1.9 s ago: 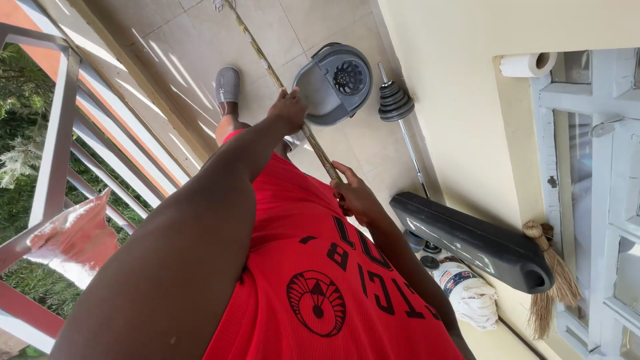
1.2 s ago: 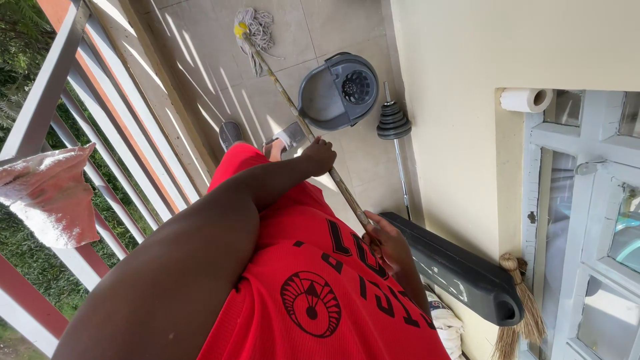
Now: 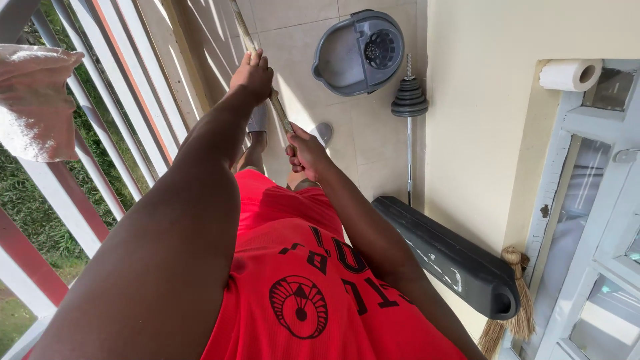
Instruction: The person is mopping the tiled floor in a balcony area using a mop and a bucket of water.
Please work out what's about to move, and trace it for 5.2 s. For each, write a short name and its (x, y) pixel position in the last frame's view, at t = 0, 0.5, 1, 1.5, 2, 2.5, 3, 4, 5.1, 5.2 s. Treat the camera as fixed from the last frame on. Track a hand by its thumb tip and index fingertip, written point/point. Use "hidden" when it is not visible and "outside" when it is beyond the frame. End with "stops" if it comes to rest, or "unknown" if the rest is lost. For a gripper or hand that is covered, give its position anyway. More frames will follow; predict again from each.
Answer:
string mop with long wood-patterned handle: (246, 36) (313, 134) (223, 31) (261, 122) (241, 69) (261, 114) (246, 91) (278, 128) outside outside
left hand: (277, 94)/(268, 74) (362, 205)/(357, 193) (254, 93)/(253, 82) (309, 190)/(308, 183) (280, 115)/(276, 105) (302, 168)/(298, 162) (290, 141)/(287, 139) (319, 171)/(314, 167) outside outside
right hand: (290, 140)/(288, 128) (404, 251)/(399, 236) (273, 132)/(272, 139) (346, 229)/(334, 236) (306, 164)/(297, 163) (341, 213)/(326, 217) (309, 195)/(317, 172) (353, 219)/(355, 194) outside outside

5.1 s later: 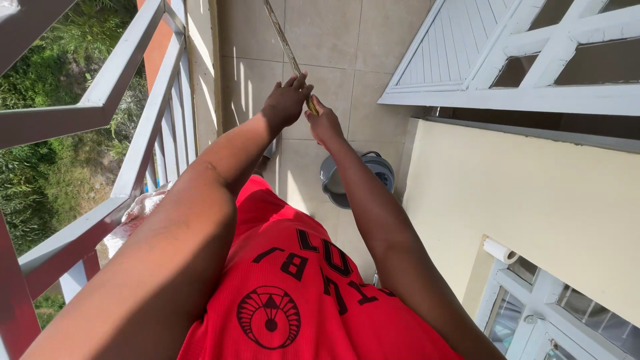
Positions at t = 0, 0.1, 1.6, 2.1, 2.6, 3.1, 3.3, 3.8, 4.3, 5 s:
string mop with long wood-patterned handle: (283, 42) (278, 31) (259, 33) (253, 27) (270, 102) (297, 201) (309, 237) (310, 258) (277, 292) (279, 338)
left hand: (300, 105)/(309, 87) (295, 95)/(306, 80) (278, 78)/(277, 66) (269, 74)/(266, 68) (291, 155)/(287, 142) (323, 225)/(314, 214) (337, 254)/(331, 243) (340, 245)/(333, 242) (308, 259)/(302, 258) (304, 285)/(298, 286)
right hand: (305, 115)/(311, 95) (301, 105)/(308, 87) (293, 138)/(298, 117) (293, 144)/(301, 118) (329, 223)/(331, 190) (381, 308)/(373, 274) (410, 341)/(397, 305) (447, 349)/(447, 335) outside outside

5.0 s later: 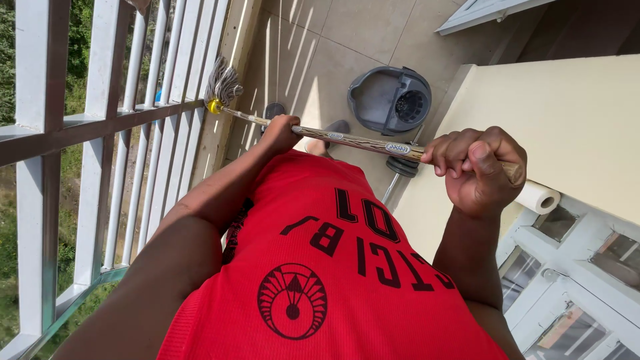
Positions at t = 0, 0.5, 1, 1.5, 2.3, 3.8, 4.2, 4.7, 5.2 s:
string mop with long wood-patterned handle: (262, 121) (302, 119) (321, 32) outside (320, 67) outside outside (350, 6) outside
left hand: (303, 132)/(296, 131) (324, 129)/(320, 128) (340, 66)/(335, 67) (354, 48)/(351, 43) (351, 94)/(341, 98) (367, 28)/(368, 29) (372, 56)/(368, 53) (361, 68)/(361, 63) (358, 16)/(357, 3)
right hand: (485, 147)/(473, 170) (522, 179)/(516, 191) (504, 141)/(505, 156) (574, 78)/(543, 106) (577, 69)/(561, 98) (497, 81)/(493, 75) (515, 114)/(512, 80) (461, 154)/(465, 159) (418, 87)/(428, 75)

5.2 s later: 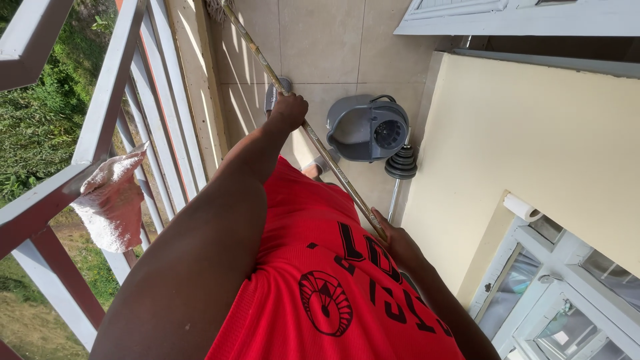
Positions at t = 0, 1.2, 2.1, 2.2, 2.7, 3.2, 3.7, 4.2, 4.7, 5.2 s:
string mop with long wood-patterned handle: (277, 83) outside (262, 23) outside (260, 42) outside outside outside outside outside
left hand: (303, 123)/(298, 109) (264, 11)/outside (306, 99)/(293, 91) (299, 66)/(286, 58) (308, 109)/(297, 106) outside/(275, 0) (293, 33)/(281, 33) outside (285, 19)/(279, 15) (263, 37)/(263, 34)
right hand: (367, 233)/(375, 207) (295, 58)/(303, 19) (315, 153)/(320, 120) (308, 124)/(312, 88) (324, 171)/(324, 136) (303, 80)/(301, 33) (305, 112)/(300, 68) (300, 57)/(304, 11) (295, 78)/(294, 56) (282, 99)/(277, 91)

